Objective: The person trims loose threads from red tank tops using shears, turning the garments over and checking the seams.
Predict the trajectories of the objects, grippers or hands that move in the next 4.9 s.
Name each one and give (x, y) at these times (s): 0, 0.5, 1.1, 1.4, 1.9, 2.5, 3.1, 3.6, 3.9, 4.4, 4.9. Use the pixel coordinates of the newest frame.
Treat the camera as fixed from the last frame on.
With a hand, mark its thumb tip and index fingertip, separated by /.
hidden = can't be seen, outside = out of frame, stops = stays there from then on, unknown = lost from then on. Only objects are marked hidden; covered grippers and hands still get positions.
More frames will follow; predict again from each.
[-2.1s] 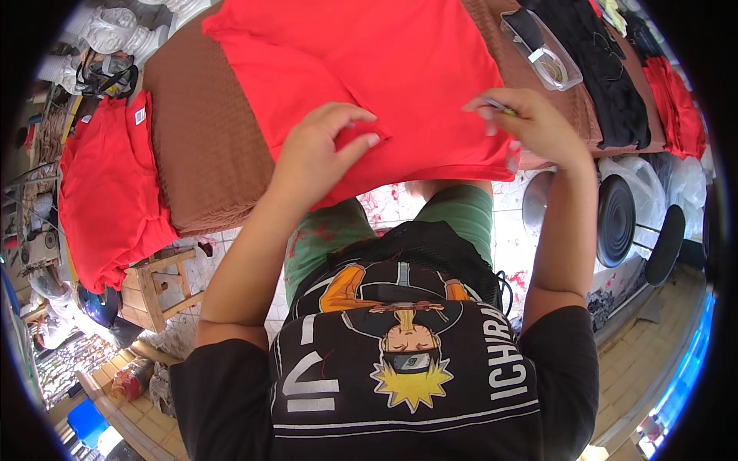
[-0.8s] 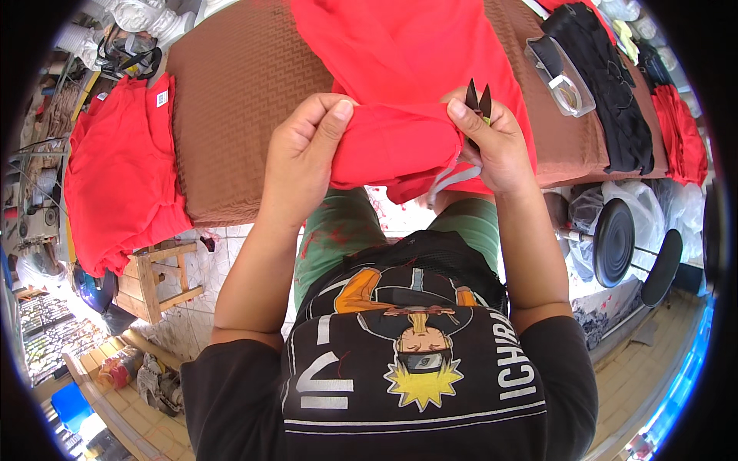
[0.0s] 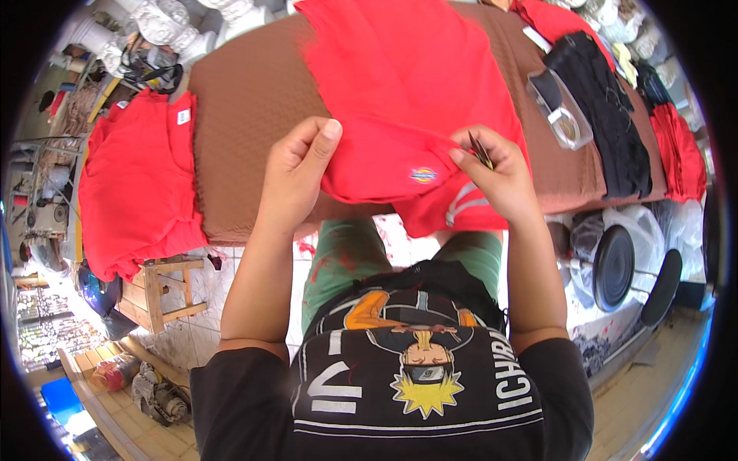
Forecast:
red tank top: (409, 109) (414, 100) (443, 132) (436, 137) (440, 134) (427, 126) (441, 134) (433, 125) (435, 91) (427, 129) (428, 127)
thread shears with ribbon: (481, 153) (469, 160) (542, 151) (483, 182) (463, 174) (546, 159) (524, 155) (497, 135) (461, 136) (541, 118) (535, 130)
left hand: (331, 118)/(345, 124) (319, 41)/(307, 47) (397, 163)/(396, 144) (406, 180)/(408, 153) (422, 191)/(426, 163) (243, 79)/(233, 69) (442, 119)/(431, 88) (409, 136)/(390, 87) (417, 108)/(409, 61) (401, 141)/(414, 139) (386, 127)/(393, 120)
right hand: (453, 156)/(449, 148) (444, 159)/(442, 150) (516, 143)/(513, 135) (461, 179)/(461, 166) (446, 177)/(447, 165) (522, 137)/(522, 128) (505, 143)/(505, 135) (468, 132)/(470, 114) (444, 128)/(448, 106) (516, 102)/(504, 107) (511, 116)/(507, 124)

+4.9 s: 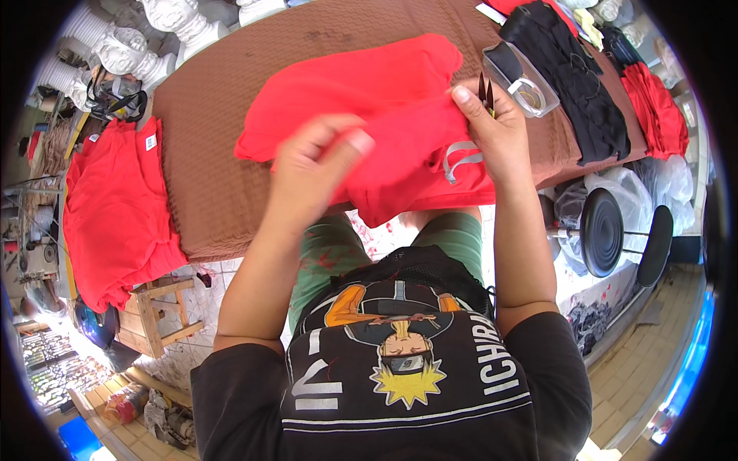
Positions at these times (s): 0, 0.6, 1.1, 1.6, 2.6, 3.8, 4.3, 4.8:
red tank top: (375, 115) (372, 125) (356, 103) (374, 112) (372, 128) (346, 110) (347, 116) (337, 109)
thread shears with ribbon: (487, 100) (519, 101) (441, 135) (440, 149) (511, 116) (456, 141) (468, 136) (461, 154)
left hand: (328, 123)/(336, 115) (328, 123)/(319, 95) (383, 117)/(383, 106) (372, 130)/(374, 85) (252, 92)/(265, 90) (406, 141)/(415, 116) (387, 126)/(396, 129) (402, 139)/(404, 132)
right hand: (458, 90)/(457, 99) (490, 89)/(483, 90) (402, 132)/(405, 110) (394, 153)/(415, 134) (478, 101)/(471, 109) (414, 138)/(431, 118) (445, 132)/(437, 144) (429, 157)/(434, 140)

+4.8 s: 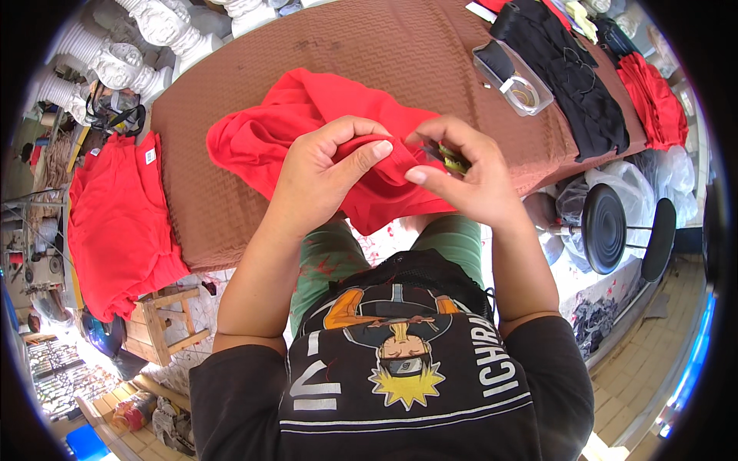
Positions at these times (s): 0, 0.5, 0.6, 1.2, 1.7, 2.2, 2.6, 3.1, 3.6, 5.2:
red tank top: (323, 121) (323, 123) (324, 123) (324, 122) (325, 119) (360, 127) (306, 141) (291, 154) (301, 151) (270, 38)
thread shears with ribbon: (447, 159) (441, 148) (442, 148) (443, 140) (428, 144) (490, 103) (497, 147) (410, 169) (458, 191) hidden
left hand: (386, 148)/(388, 141) (390, 154)/(390, 145) (389, 150)/(389, 142) (396, 153)/(400, 128) (390, 146)/(393, 124) outside (307, 154)/(306, 136) (285, 199)/(273, 182) (319, 219)/(320, 177) (113, 110)/(120, 98)
right hand: (415, 165)/(419, 147) (424, 158)/(427, 136) (419, 154)/(425, 133) (417, 142)/(425, 119) (416, 154)/(419, 129) (475, 105)/(487, 85) (478, 138)/(481, 129) (385, 175)/(381, 168) (424, 213)/(417, 199) unknown

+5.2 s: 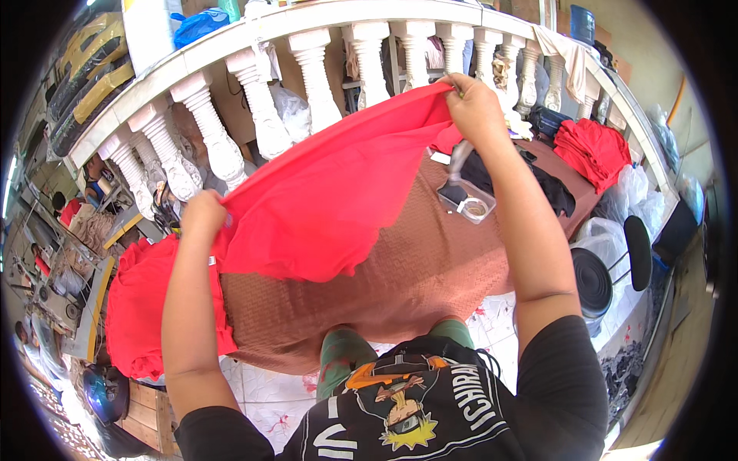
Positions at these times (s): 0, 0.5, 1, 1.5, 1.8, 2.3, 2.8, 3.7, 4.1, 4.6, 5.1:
red tank top: (329, 190) (321, 192) (353, 205) (303, 153) (351, 255) stops
thread shears with ribbon: (459, 92) (486, 111) (513, 91) (539, 71) (505, 215) (443, 221) (491, 217) (461, 230) (464, 245) (457, 265) (460, 278)
small pale sticker: (436, 213) (436, 213) (436, 213) (436, 213) (436, 213) (436, 213) (436, 213) (437, 232) (437, 242) (430, 258) hidden
left hand: (215, 206)/(217, 201) (133, 161)/(138, 163) (219, 175)/(230, 169) (114, 205)/(103, 196) (200, 309)/(204, 304) (320, 266)/(317, 253) (412, 254)/(410, 239) (591, 356)/(594, 363) (432, 259)/(436, 260) (424, 265)/(435, 269) (432, 268)/(440, 272)
right hand: (449, 94)/(442, 81) (487, 115)/(481, 107) (490, 77)/(486, 66) (520, 76)/(522, 71) (492, 226)/(488, 226) (438, 228)/(438, 219) (482, 231)/(484, 234) (457, 231)/(456, 223) (445, 248)/(443, 248) (436, 269)/(434, 261) (449, 280)/(439, 262)

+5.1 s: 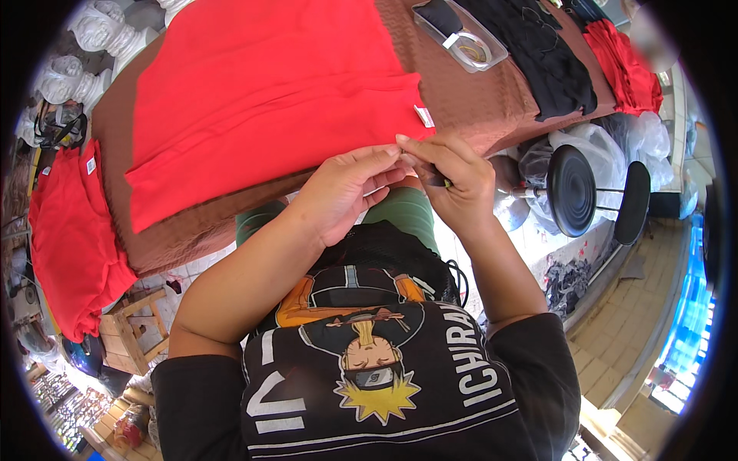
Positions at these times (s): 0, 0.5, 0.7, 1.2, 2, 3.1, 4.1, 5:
red tank top: (271, 104) (271, 104) (268, 101) (244, 100) (252, 79) (274, 86) (138, 120) (213, 106)
thread shears with ribbon: (439, 176) (504, 143) (508, 142) (603, 58) (440, 99) (462, 74) (297, 25) (479, 80)
left hand: (390, 148)/(405, 153) (375, 120)/(382, 103) (372, 91)/(370, 64) (319, 64)/(324, 64) outside (284, 83)/(269, 50) unknown
right hand: (418, 169)/(405, 140) (497, 145)/(499, 138) (510, 150)/(508, 143) (567, 69)/(559, 63) (389, 114)/(386, 108) (438, 59)/(432, 41) (267, 40)/(256, 22) (436, 65)/(436, 56)

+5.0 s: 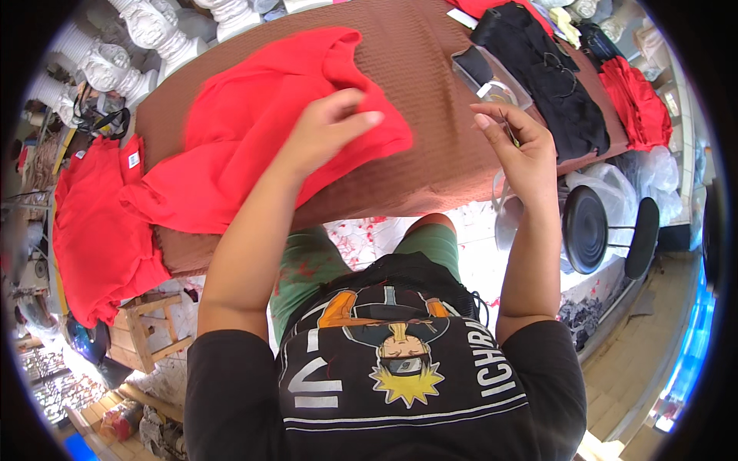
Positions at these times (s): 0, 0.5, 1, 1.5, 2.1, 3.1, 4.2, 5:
red tank top: (271, 127) (257, 153) (272, 151) (303, 142) (315, 131) (321, 145) (318, 123) (309, 135)
thread shears with ribbon: (511, 134) (411, 167) (384, 192) (453, 156) (506, 131) (494, 128) (418, 153) (418, 154)
left hand: (378, 119)/(381, 111) (324, 193)/(330, 164) (276, 71)/(284, 58) outside (268, 231)/(240, 211) (239, 167)/(246, 154) (318, 153)/(321, 122) (359, 197)/(340, 175)
right hand: (479, 119)/(478, 110) (382, 181)/(386, 175) (351, 204)/(349, 201) (420, 138)/(448, 139) (486, 130)/(486, 130) (459, 128)/(458, 134) (391, 149)/(394, 130) (395, 132)/(402, 155)

